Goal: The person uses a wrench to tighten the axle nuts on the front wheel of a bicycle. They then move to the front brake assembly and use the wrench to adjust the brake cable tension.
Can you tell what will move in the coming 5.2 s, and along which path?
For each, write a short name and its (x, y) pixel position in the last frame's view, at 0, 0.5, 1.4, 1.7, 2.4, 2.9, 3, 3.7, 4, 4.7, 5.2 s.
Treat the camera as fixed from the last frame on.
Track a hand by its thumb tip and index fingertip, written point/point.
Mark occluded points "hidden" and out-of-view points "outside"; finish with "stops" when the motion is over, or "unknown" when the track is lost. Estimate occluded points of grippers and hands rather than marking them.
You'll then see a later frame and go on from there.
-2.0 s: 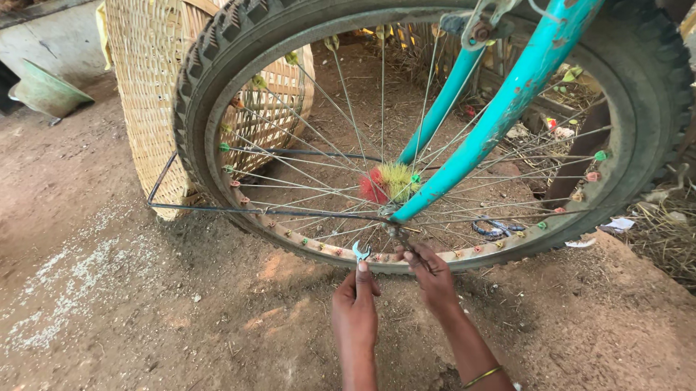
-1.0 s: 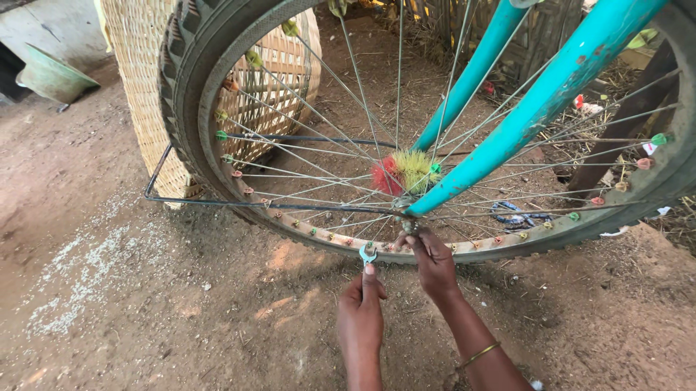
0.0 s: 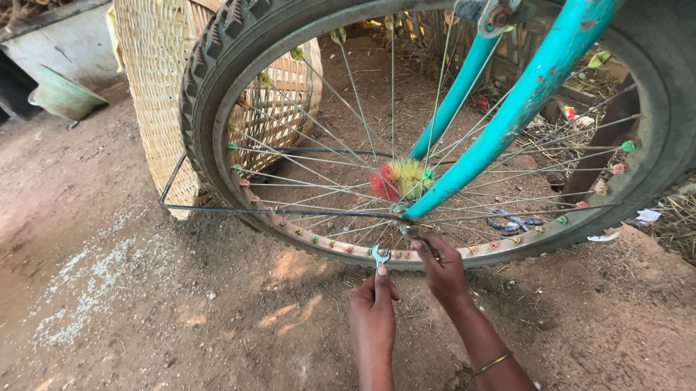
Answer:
grey open-end wrench: (381, 263) (380, 260) (397, 248) (391, 245) (379, 231) (381, 230) (382, 230) (380, 233) (383, 230) (384, 237) (384, 229)
left hand: (382, 270)/(393, 303) (381, 266)/(395, 299) (400, 255)/(398, 259) (397, 247)/(385, 256) (394, 235)/(377, 227) (391, 235)/(376, 228) (393, 235)/(378, 227) (391, 235)/(376, 227) (391, 234)/(376, 226) (392, 239)/(377, 231) (390, 234)/(377, 224)
right hand: (417, 242)/(411, 241) (417, 239)/(417, 234) (411, 245)/(405, 241) (409, 245)/(403, 231) (410, 243)/(402, 228) (409, 238)/(406, 230) (410, 240)/(408, 233) (407, 238)/(405, 230) (411, 234)/(412, 235) (408, 241)/(410, 238) (409, 234)/(412, 229)

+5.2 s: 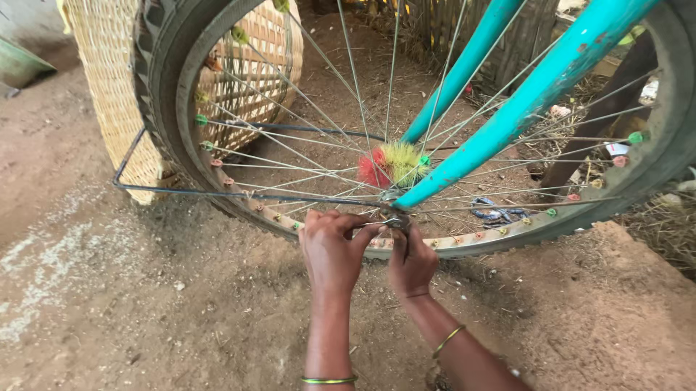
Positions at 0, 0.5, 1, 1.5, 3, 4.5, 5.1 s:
grey open-end wrench: (372, 224) (371, 237) (413, 231) (361, 237) (373, 259) (356, 260) (356, 260)
shiny steel open-end wrench: (406, 235) (399, 240) (394, 232) (389, 246) (430, 248) (406, 224) (405, 231)
left hand: (378, 229)/(364, 218) (378, 234)/(364, 228) (416, 240)/(406, 239) (365, 244)/(376, 247) (378, 271)/(385, 259) (360, 272)/(365, 260) (361, 272)/(364, 265)
right hand: (396, 228)/(398, 222) (393, 238)/(394, 240) (388, 251)/(392, 249) (385, 260)/(376, 284) (443, 260)/(438, 257) (409, 233)/(404, 223) (400, 230)/(389, 238)

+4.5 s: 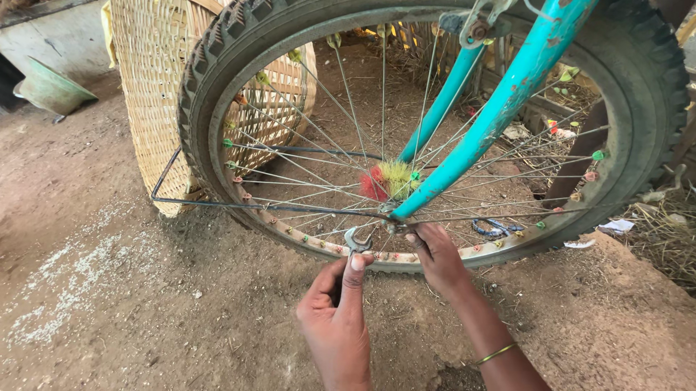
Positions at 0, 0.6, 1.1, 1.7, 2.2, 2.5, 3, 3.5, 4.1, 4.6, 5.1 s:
grey open-end wrench: (355, 252) (355, 254) (348, 252) (377, 254) (382, 241) (374, 236) (374, 233) (381, 240) stops
left hand: (357, 261)/(363, 254) (359, 263)/(363, 258) (352, 261)/(357, 257) (378, 263)/(373, 269) (384, 247)/(377, 245) (379, 240)/(371, 233) (380, 234)/(371, 229) (388, 239)/(382, 235) stops
right hand: (409, 238)/(405, 229) (401, 235)/(392, 243) (402, 234)/(399, 241) (398, 235)/(392, 243) (398, 238)/(391, 239) (396, 235)/(388, 235) (395, 233)/(390, 227) (399, 234)/(394, 237) (397, 238)/(392, 233) (400, 237)/(395, 237) (403, 234)/(401, 239)

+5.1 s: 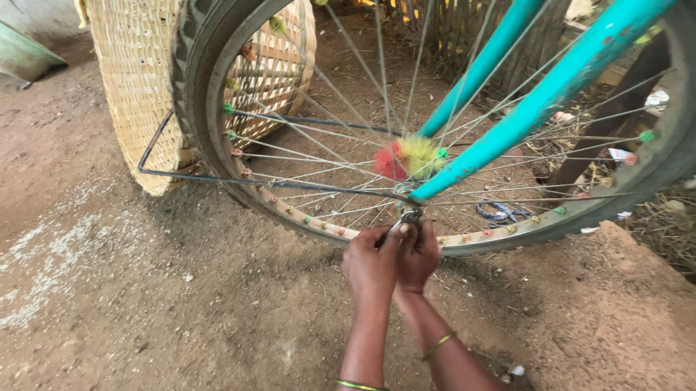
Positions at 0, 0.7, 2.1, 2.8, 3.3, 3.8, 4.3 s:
grey open-end wrench: (393, 230) (371, 254) (303, 257) (383, 243) (385, 247) (381, 245) (373, 251)
shiny steel open-end wrench: (418, 228) (395, 239) (369, 278) (461, 230) (442, 230) (436, 226) (429, 221)
left hand: (399, 229)/(389, 229) (380, 255)/(380, 254) (317, 262)/(320, 260) (382, 250)/(376, 242) (383, 255)/(377, 244) (379, 258)/(373, 249) (370, 263)/(366, 250)
right hand: (409, 224)/(406, 228) (394, 255)/(383, 269) (419, 284)/(394, 278) (477, 255)/(469, 264) (451, 240)/(459, 240) (446, 234)/(445, 227) (438, 229)/(440, 218)

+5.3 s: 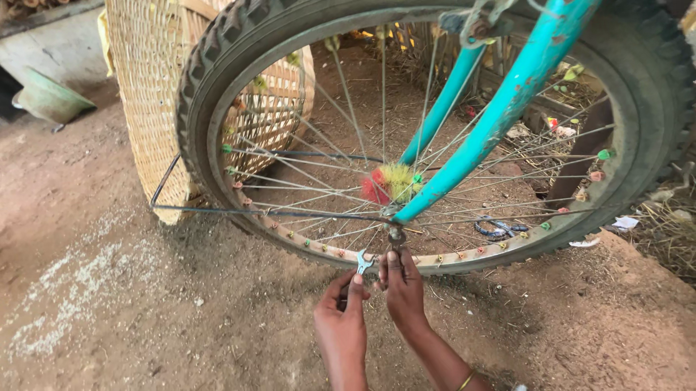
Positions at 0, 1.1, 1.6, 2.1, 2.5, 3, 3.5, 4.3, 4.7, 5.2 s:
grey open-end wrench: (361, 269) (375, 270) (401, 278) (430, 281) (388, 267) (393, 242) (442, 246) outside outside outside
shiny steel open-end wrench: (396, 245) (420, 273) (436, 269) (505, 226) (434, 246) (556, 128) hidden outside outside hidden
left hand: (358, 279)/(354, 271) (375, 272)/(369, 267) (384, 273)/(407, 272) (450, 291)/(388, 229) (399, 275)/(394, 240) (406, 260)/(412, 234) (454, 271)/(450, 243) unknown
right hand: (392, 255)/(382, 263) (416, 275)/(400, 280) (422, 270)/(415, 279) (479, 236)/(452, 243) (449, 259)/(432, 278) unknown

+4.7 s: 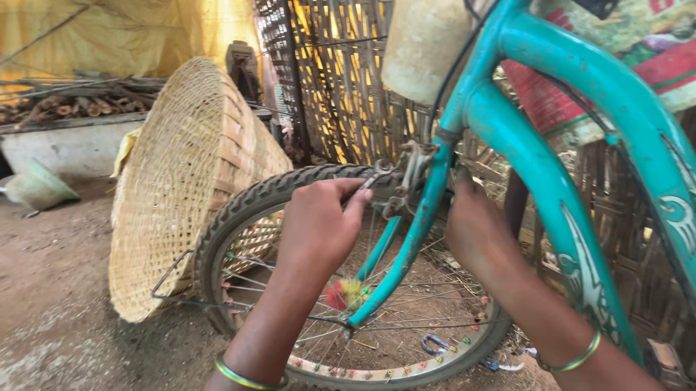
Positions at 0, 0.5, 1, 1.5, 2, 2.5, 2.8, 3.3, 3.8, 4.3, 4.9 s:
grey open-end wrench: (368, 182) (396, 184) (427, 201) (393, 172) (388, 188) (361, 175) (362, 176) (361, 181) (365, 187) (371, 197) (376, 194)
shiny steel open-end wrench: (456, 174) (452, 173) (438, 216) (416, 214) (468, 195) (458, 184) (460, 183) (460, 182) (456, 179) (449, 173) (456, 176)
left hand: (367, 190)/(361, 180) (391, 194)/(403, 213) (419, 184)/(449, 189) (393, 184)/(415, 178) (382, 208)/(403, 190) (359, 187)/(356, 171) (360, 187)/(361, 168) (363, 186)/(352, 176) (367, 194)/(357, 184) (373, 202)/(363, 193) (378, 200)/(368, 190)
right hand: (462, 212)/(466, 173) (459, 198)/(444, 179) (439, 196)/(427, 190) (391, 221)/(398, 207) (454, 211)/(444, 204) (453, 202)/(446, 204) (453, 200)/(443, 188) (456, 198)/(444, 191) (449, 192)/(441, 182) (451, 187)/(450, 170) (456, 184)/(455, 160)

